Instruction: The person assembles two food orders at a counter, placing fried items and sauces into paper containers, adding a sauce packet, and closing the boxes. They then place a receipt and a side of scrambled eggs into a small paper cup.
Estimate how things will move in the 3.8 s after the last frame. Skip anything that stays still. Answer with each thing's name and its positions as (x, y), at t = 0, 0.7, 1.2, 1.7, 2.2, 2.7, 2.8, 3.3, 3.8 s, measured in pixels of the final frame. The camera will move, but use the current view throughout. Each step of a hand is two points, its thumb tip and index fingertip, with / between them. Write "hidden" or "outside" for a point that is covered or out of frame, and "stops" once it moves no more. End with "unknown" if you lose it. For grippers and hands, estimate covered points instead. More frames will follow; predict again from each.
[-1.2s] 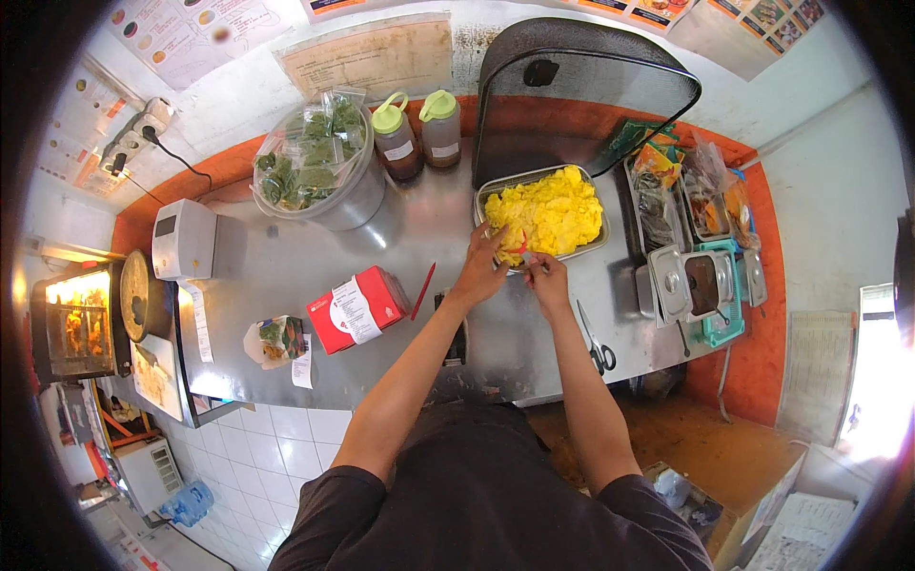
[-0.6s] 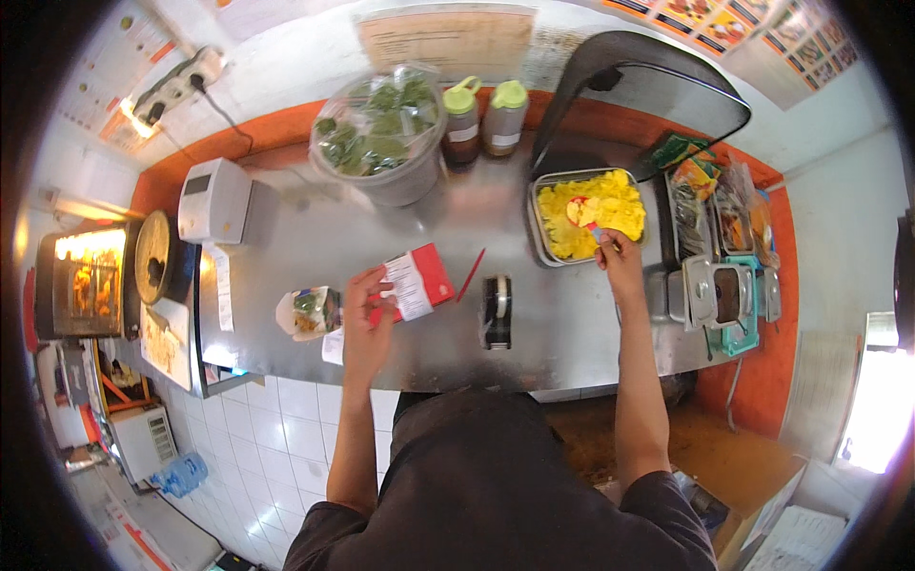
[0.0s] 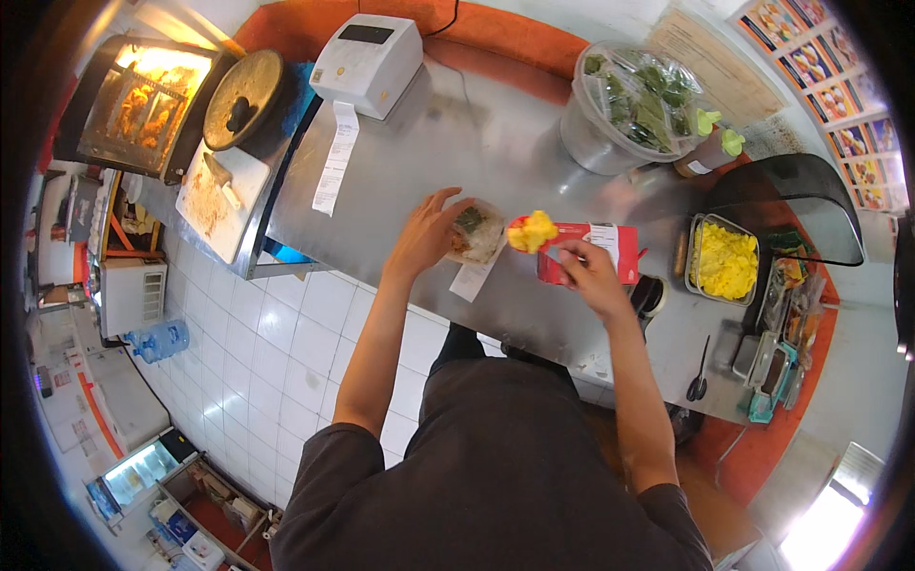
red measuring scoop: (530, 237) (496, 232) (485, 249) (691, 256) (699, 262) stops
portion of scrambled eggs: (533, 231) (480, 235) (480, 235) (480, 235) (480, 235) (480, 235) (480, 235) hidden hidden
left hand: (452, 225)/(471, 202) (466, 209)/(470, 206) (472, 205)/(473, 206) (427, 219)/(428, 214) (588, 294)/(586, 287) (731, 386)/(728, 381) (733, 380)/(728, 376) (755, 356)/(754, 346) (744, 355)/(744, 349)
right hand: (560, 254)/(554, 251) (510, 262)/(510, 252) (497, 271)/(496, 263) (694, 280)/(695, 273) (672, 344)/(674, 335) (748, 441)/(750, 435) (766, 424)/(766, 419) (761, 372)/(764, 368) (775, 366)/(781, 362)

